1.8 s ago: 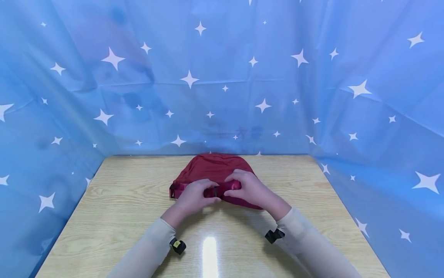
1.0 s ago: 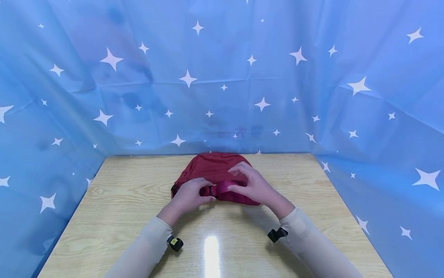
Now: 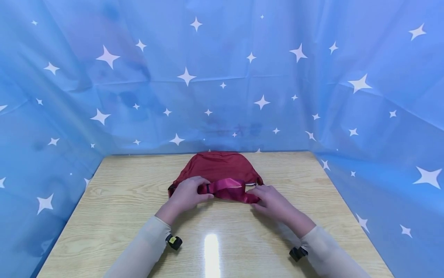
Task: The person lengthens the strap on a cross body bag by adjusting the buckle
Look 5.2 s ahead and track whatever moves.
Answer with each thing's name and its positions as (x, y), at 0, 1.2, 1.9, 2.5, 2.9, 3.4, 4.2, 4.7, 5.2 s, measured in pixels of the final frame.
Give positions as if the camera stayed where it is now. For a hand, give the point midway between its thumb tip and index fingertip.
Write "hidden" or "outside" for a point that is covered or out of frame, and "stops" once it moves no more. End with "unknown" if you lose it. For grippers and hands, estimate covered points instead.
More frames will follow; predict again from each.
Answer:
left hand: (217, 190) (215, 192) (215, 190) (215, 190) (210, 191) (211, 191) (209, 191) (208, 186) (209, 186)
right hand: (255, 200) (267, 195) (242, 198) (248, 195) (258, 196) (245, 196) (244, 193) (257, 195) (231, 192)

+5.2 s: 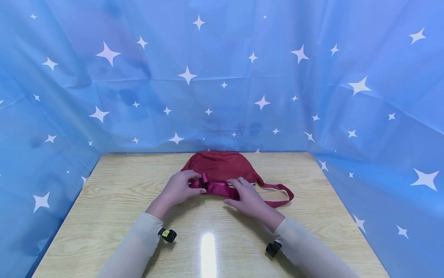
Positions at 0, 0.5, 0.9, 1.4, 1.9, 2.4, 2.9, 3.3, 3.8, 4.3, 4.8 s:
right hand: (230, 192) (227, 190) (240, 191) (238, 192) (215, 186) stops

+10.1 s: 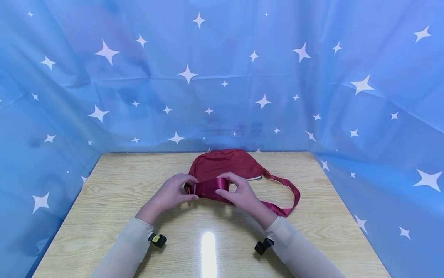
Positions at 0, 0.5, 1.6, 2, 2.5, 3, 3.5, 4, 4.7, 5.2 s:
right hand: (221, 185) (233, 187) (235, 206) (236, 203) (254, 202) (235, 198) (224, 195) (242, 196) (219, 194) (213, 191)

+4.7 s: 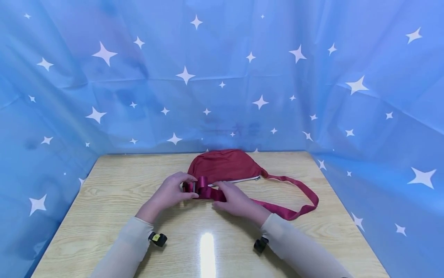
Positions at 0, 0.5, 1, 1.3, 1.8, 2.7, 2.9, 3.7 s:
left hand: (203, 189) (203, 189) (200, 189) (198, 189) (201, 189) (195, 191) (193, 191) (181, 188)
right hand: (218, 194) (212, 191) (224, 193) (236, 192) (222, 192) (203, 189) (202, 189) (215, 190)

